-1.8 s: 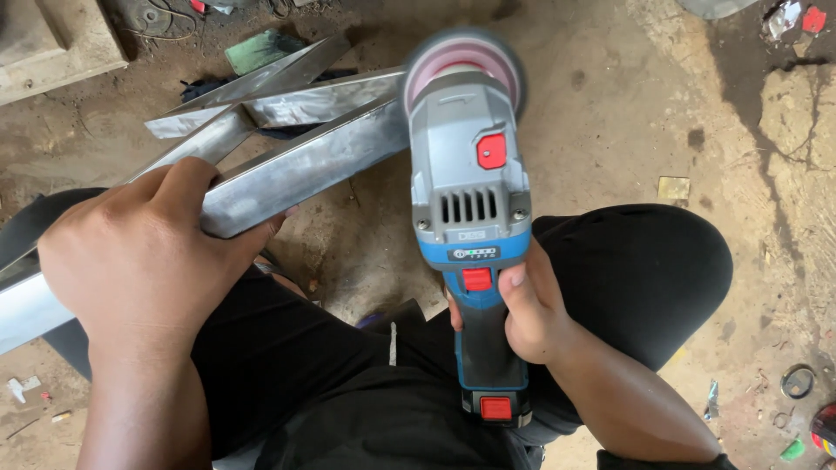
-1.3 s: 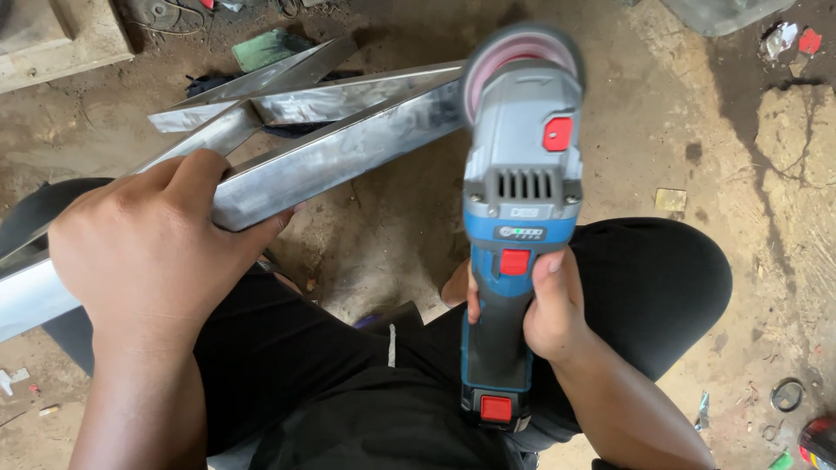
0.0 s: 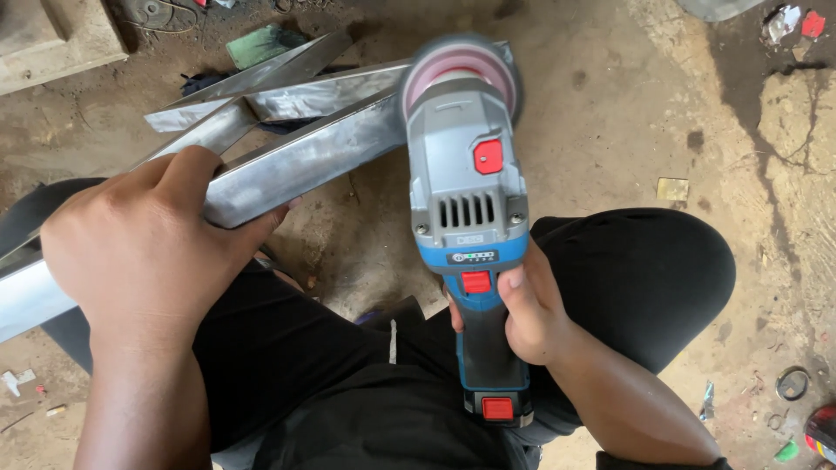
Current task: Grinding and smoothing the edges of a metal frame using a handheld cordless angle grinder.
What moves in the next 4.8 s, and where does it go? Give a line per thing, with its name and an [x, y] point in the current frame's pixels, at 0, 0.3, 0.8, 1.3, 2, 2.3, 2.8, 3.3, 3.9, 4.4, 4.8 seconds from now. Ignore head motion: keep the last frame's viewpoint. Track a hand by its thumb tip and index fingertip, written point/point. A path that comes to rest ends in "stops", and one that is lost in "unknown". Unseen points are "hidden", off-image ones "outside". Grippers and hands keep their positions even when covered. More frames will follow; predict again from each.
blue and grey cordless angle grinder: [472, 245] [522, 213] [471, 246] [515, 217] [502, 226] [511, 222] [488, 237] [498, 231] [512, 220] [501, 227] [490, 236]
left hand: [266, 191]/[197, 206] [252, 190]/[195, 208] [265, 183]/[199, 204] [266, 179]/[195, 204] [275, 177]/[194, 204] [263, 174]/[197, 202] [266, 168]/[190, 197] [268, 163]/[193, 198] [276, 162]/[189, 198] [264, 163]/[188, 192] [267, 164]/[194, 199]
right hand: [507, 273]/[448, 252] [549, 246]/[476, 273] [508, 274]/[454, 244] [543, 252]/[466, 269] [531, 258]/[465, 281] [538, 255]/[467, 286] [521, 265]/[451, 272] [530, 259]/[460, 288] [541, 252]/[468, 269] [532, 257]/[464, 290] [522, 263]/[450, 272]

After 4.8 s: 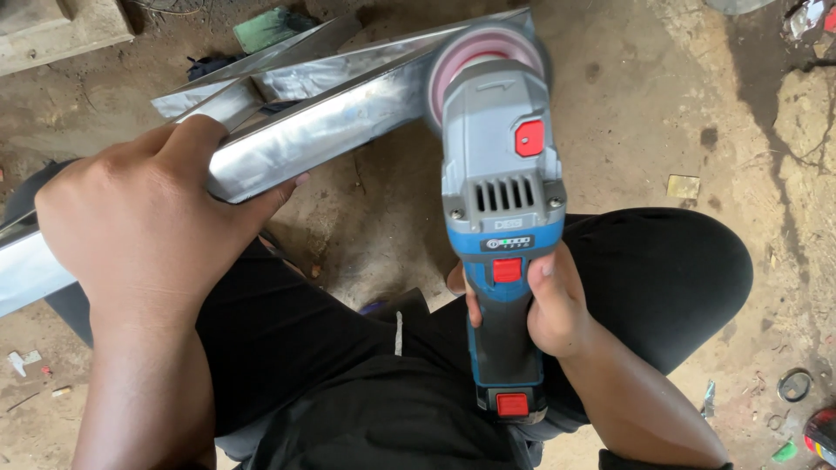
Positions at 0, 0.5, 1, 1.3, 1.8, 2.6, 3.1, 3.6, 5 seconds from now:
blue and grey cordless angle grinder: [506, 231] [501, 231] [521, 221] [491, 236] [531, 213] [531, 212] [491, 238] [526, 218] [594, 204]
right hand: [540, 260]/[462, 266] [534, 263]/[458, 266] [552, 254]/[474, 283] [528, 269]/[456, 260] [558, 249]/[481, 267] [561, 248]/[482, 271] [530, 272]/[458, 261] [555, 254]/[477, 276] [620, 261]/[514, 256]

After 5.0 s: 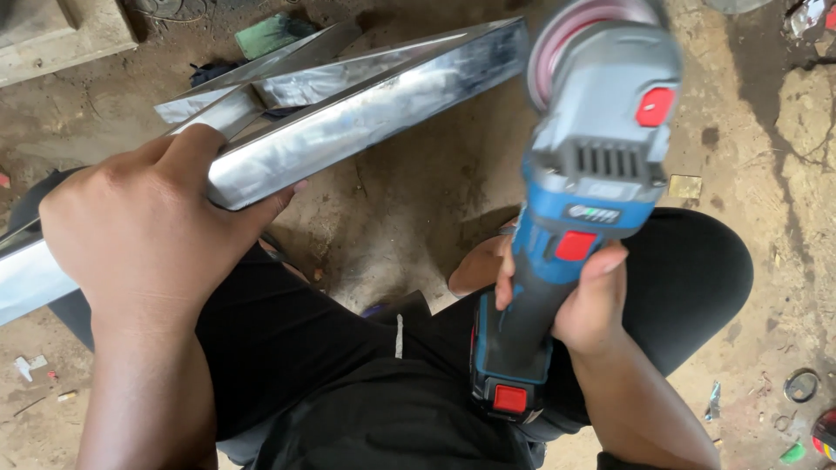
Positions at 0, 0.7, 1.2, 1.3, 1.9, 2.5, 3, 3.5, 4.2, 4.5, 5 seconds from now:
blue and grey cordless angle grinder: [592, 202] [587, 190] [575, 185] [574, 183] [586, 179] [575, 188] [560, 195] [671, 190] [696, 174] [668, 186] [593, 211]
shiny welded metal frame: [268, 150] [272, 150] [271, 150] [272, 149] [271, 146] [272, 146] [270, 142] [228, 88] [286, 146] [290, 131] [285, 111]
left hand: [283, 155]/[199, 195] [277, 162]/[201, 190] [280, 169]/[202, 189] [279, 166]/[202, 188] [270, 162]/[198, 190] [270, 164]/[200, 190] [277, 158]/[195, 189] [273, 136]/[146, 109] [300, 169]/[253, 131] [328, 158]/[266, 88] [321, 148]/[249, 81]
right hand: [617, 258]/[513, 255] [620, 232]/[515, 239] [608, 226]/[511, 239] [607, 224]/[511, 238] [617, 223]/[519, 236] [607, 231]/[513, 239] [593, 236]/[503, 261] [704, 219]/[612, 216] [738, 228]/[614, 203] [728, 234]/[576, 274] [628, 258]/[525, 263]

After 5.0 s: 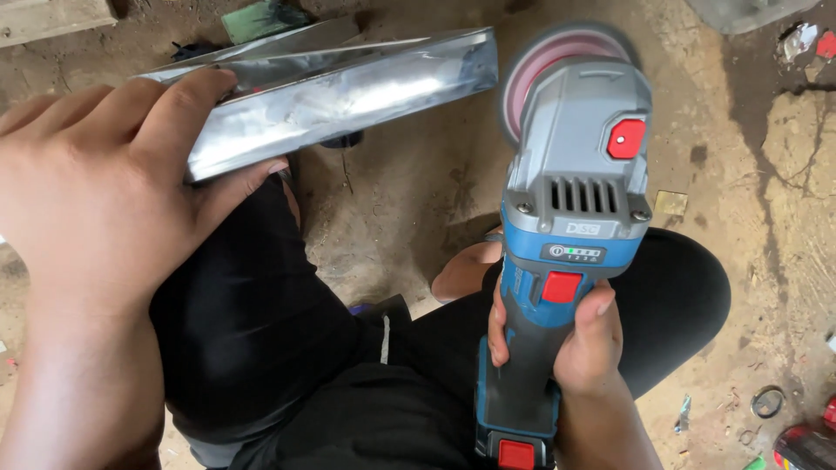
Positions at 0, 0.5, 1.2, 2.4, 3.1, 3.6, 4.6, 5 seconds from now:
blue and grey cordless angle grinder: [572, 242] [548, 231] [708, 259] [613, 205] [576, 176] [580, 165] [538, 188] [570, 170]
shiny welded metal frame: [255, 114] [247, 111] [230, 82] [242, 85] [250, 88] stops
left hand: [292, 156]/[217, 79] [293, 147]/[211, 63] [268, 119]/[166, 78] [283, 109]/[171, 100] [285, 101]/[179, 99] [290, 119]/[183, 95] [281, 122]/[177, 103] [280, 110]/[179, 98]
right hand: [604, 297]/[502, 286] [576, 287]/[486, 262] [642, 344]/[612, 264] [629, 293]/[541, 230] [556, 227]/[522, 234] [557, 208]/[519, 227] [530, 240]/[497, 236] [555, 219]/[520, 215]

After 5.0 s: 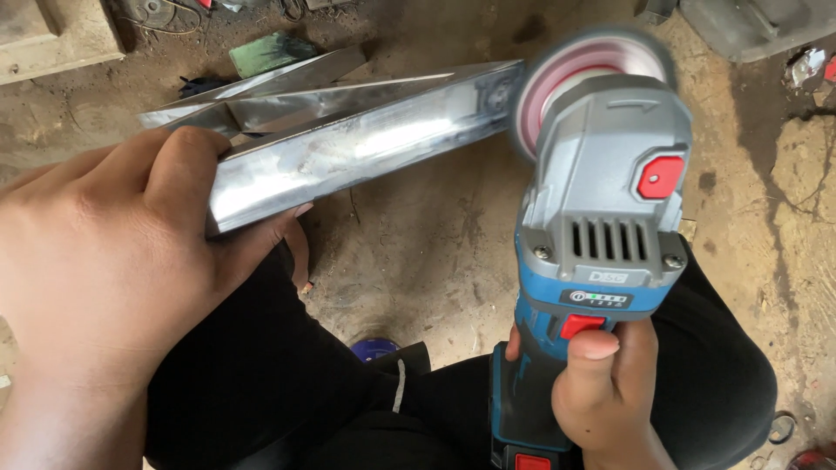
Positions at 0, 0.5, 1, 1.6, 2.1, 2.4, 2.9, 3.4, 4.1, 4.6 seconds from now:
blue and grey cordless angle grinder: [594, 268] [577, 280] [531, 294] [555, 284] [590, 274] [550, 287] [596, 270] [577, 279] [582, 276] [554, 287]
left hand: [292, 187]/[191, 184] [289, 189]/[194, 175] [293, 193]/[203, 159] [295, 191]/[201, 164] [295, 188]/[196, 166] [298, 193]/[200, 156] [292, 190]/[197, 162] [293, 189]/[206, 160] stops
right hand: [584, 336]/[539, 297] [577, 352]/[522, 328] [559, 376]/[502, 309] [576, 365]/[500, 346] [610, 348]/[511, 335] [575, 367]/[494, 334] [612, 344]/[517, 328] [595, 354]/[513, 330] [609, 355]/[513, 326] [579, 364]/[520, 308]

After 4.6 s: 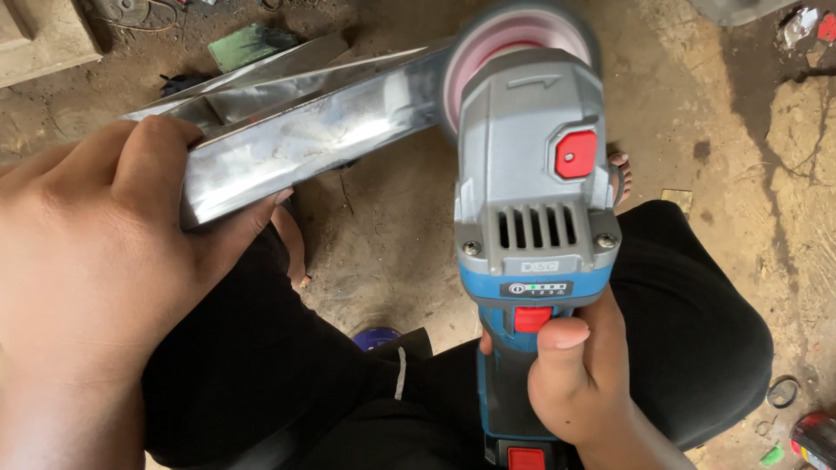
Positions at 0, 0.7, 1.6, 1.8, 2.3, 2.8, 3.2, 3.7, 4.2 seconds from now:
blue and grey cordless angle grinder: [537, 258] [595, 241] [586, 236] [570, 246] [576, 244] [577, 242] [567, 249] [547, 262] [572, 248]
left hand: [276, 181]/[178, 150] [272, 177]/[174, 158] [275, 175]/[168, 169] [274, 172]/[166, 172] [273, 175]/[176, 163] [270, 176]/[176, 152] [278, 177]/[177, 155] [281, 178]/[172, 167] [279, 175]/[170, 173]
right hand: [561, 331]/[506, 284] [614, 307]/[522, 292] [601, 304]/[511, 283] [589, 311]/[508, 313] [595, 309]/[500, 317] [595, 306]/[506, 292] [587, 314]/[506, 281] [564, 324]/[511, 260] [601, 305]/[501, 302]

